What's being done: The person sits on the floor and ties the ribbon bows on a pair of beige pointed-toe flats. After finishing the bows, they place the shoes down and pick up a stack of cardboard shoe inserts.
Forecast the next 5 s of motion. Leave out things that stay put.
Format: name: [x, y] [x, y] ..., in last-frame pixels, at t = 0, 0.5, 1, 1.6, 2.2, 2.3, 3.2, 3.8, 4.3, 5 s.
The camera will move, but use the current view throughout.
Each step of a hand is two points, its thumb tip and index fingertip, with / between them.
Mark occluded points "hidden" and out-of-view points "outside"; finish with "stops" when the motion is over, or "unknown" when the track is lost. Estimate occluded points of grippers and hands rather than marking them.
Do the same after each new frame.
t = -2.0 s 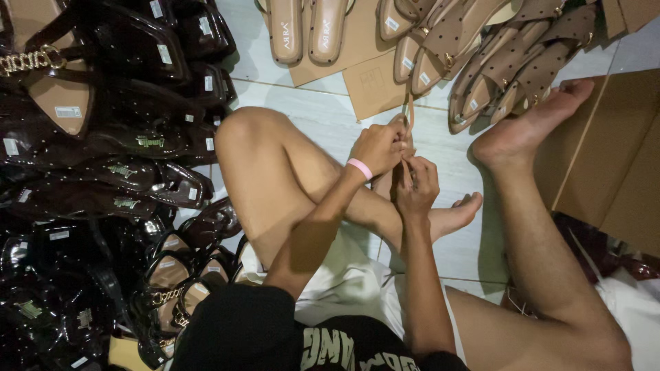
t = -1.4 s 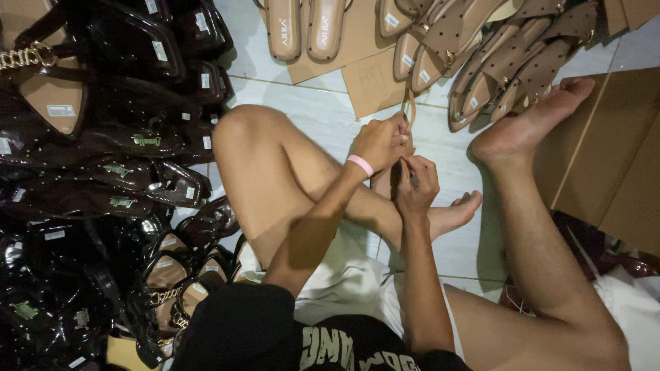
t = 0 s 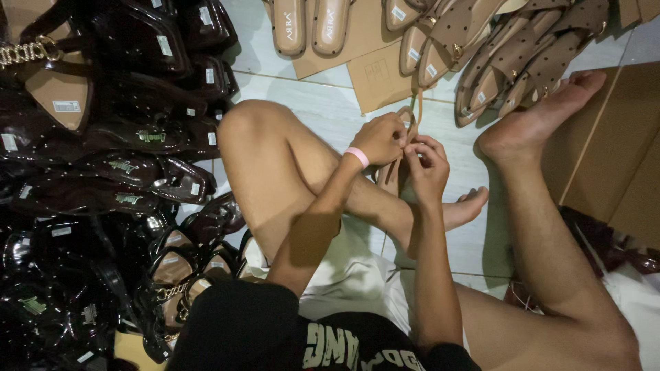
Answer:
left hand: [402, 144]/[398, 143] [408, 142]/[400, 139] [404, 140]/[400, 136] [403, 142]/[401, 138] [404, 144]/[396, 139] [403, 140]/[399, 137] [410, 143]/[408, 139] [408, 150]/[414, 143] [411, 138]/[416, 133] [398, 159]/[413, 137]
right hand: [408, 150]/[409, 148] [409, 149]/[410, 147] [412, 147]/[410, 147] [410, 145]/[410, 144] [406, 141]/[408, 141] [409, 141]/[408, 142] [404, 159]/[408, 152] [402, 153]/[411, 136] [450, 187]/[433, 187] [462, 148]/[452, 144]

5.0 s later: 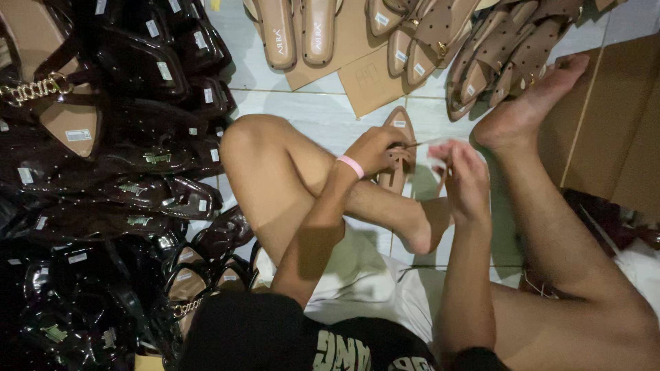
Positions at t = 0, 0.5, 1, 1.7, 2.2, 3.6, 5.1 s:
beige pointed-toe flat with ribbon bow: [398, 151] [397, 151] [398, 155] [396, 152] [396, 152] [387, 149] [383, 156]
left hand: [396, 164]/[409, 142] [397, 163]/[403, 142] [400, 156]/[403, 144] [404, 146]/[397, 141] [398, 147]/[395, 141] [387, 138]/[381, 136] [391, 159]/[388, 144]
right hand: [457, 150]/[447, 147] [439, 93]/[428, 93] [471, 108]/[428, 112] [403, 149]/[406, 144] [408, 144]/[409, 142] [397, 175]/[402, 160] [392, 157]/[399, 148]

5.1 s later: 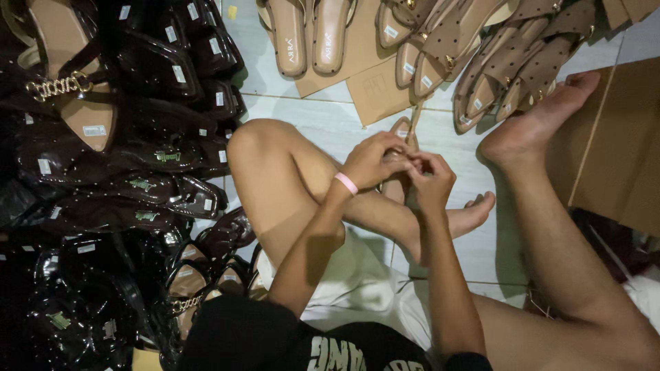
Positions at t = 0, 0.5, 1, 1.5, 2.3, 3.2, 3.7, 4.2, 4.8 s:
left hand: [408, 165]/[404, 149] [409, 152]/[411, 145] [411, 153]/[411, 149] [411, 157]/[410, 153] [407, 154]/[404, 150] [404, 153]/[401, 149] [395, 147]/[398, 142] [396, 141]/[396, 134] [393, 160]/[388, 157]
right hand: [408, 162]/[415, 154] [431, 128]/[415, 126] [484, 176]/[447, 187] [433, 238]/[431, 230] [382, 189]/[380, 182] [407, 172]/[406, 153] [441, 186]/[435, 188] [430, 180]/[433, 164] [401, 169]/[404, 162]

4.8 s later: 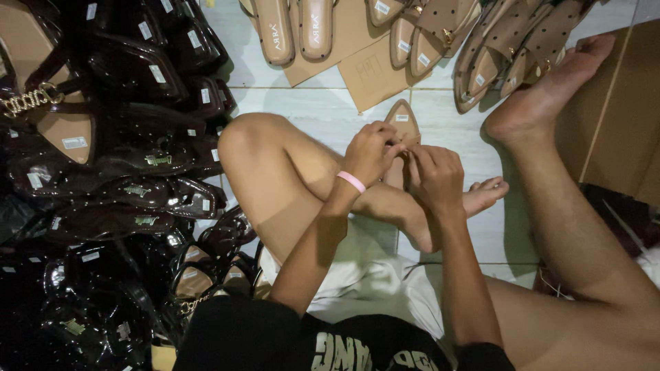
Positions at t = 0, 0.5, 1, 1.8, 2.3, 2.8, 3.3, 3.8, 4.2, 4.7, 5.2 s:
left hand: [402, 147]/[397, 144] [404, 148]/[397, 138] [404, 167]/[412, 158] [421, 143]/[424, 137] [421, 135]/[424, 130] [413, 134]/[415, 130] [412, 132]/[410, 137] [410, 130]/[409, 127] [407, 133]/[405, 130] [406, 133]/[407, 127] [403, 148]/[400, 139]
right hand: [409, 156]/[413, 149] [418, 156]/[419, 152] [435, 154]/[430, 154] [432, 184]/[437, 182] [395, 170]/[398, 163] [420, 154]/[430, 143] [432, 159]/[433, 149] [446, 177]/[455, 161] [411, 154]/[414, 148] [419, 153]/[416, 152] [421, 152]/[415, 158]

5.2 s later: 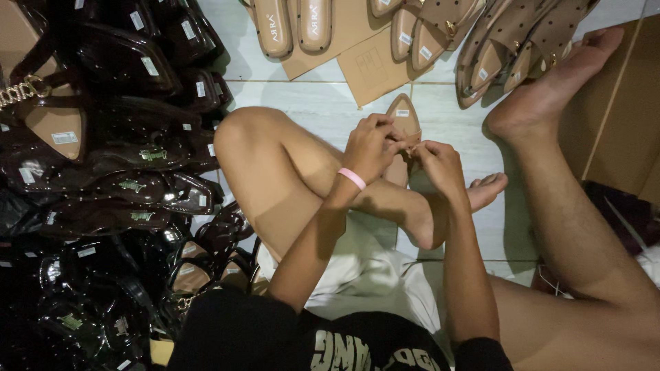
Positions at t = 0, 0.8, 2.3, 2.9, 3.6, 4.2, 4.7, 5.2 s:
left hand: [401, 144]/[398, 135] [400, 139]/[396, 137] [393, 126]/[388, 124] [395, 127]/[391, 128] [392, 120]/[387, 120] [398, 144]/[390, 131] stops
right hand: [420, 147]/[414, 154] [408, 148]/[408, 138] [416, 150]/[411, 154] [403, 145]/[407, 142] [406, 144]/[409, 147] [418, 173]/[422, 172] [453, 148]/[445, 139] [457, 133]/[446, 129]

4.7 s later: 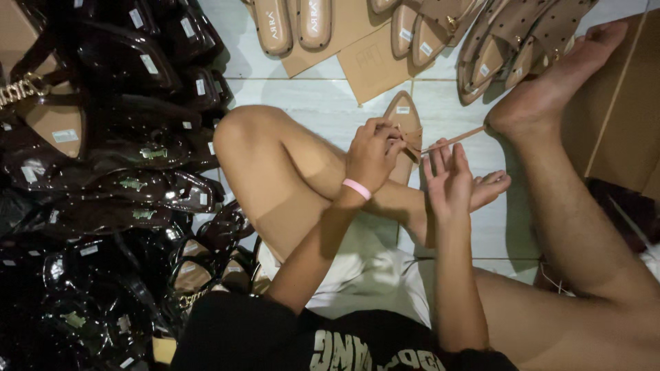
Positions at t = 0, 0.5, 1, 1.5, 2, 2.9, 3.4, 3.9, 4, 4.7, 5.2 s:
left hand: [402, 145]/[397, 136] [399, 148]/[399, 138] [396, 148]/[400, 138] [393, 148]/[394, 137] [392, 148]/[394, 138] [393, 149]/[394, 138] [375, 145]/[372, 145] [375, 146]/[378, 139] [375, 144]/[375, 138] [378, 153]/[381, 152] [388, 158]/[390, 159]
right hand: [461, 151]/[453, 142] [465, 137]/[454, 132] [432, 151]/[432, 150] [428, 147]/[425, 146] [427, 147]/[424, 143] [423, 148]/[422, 144] [435, 136]/[425, 131] [431, 141]/[425, 140] [429, 138]/[423, 139] [429, 147]/[431, 138] [422, 149]/[423, 142]

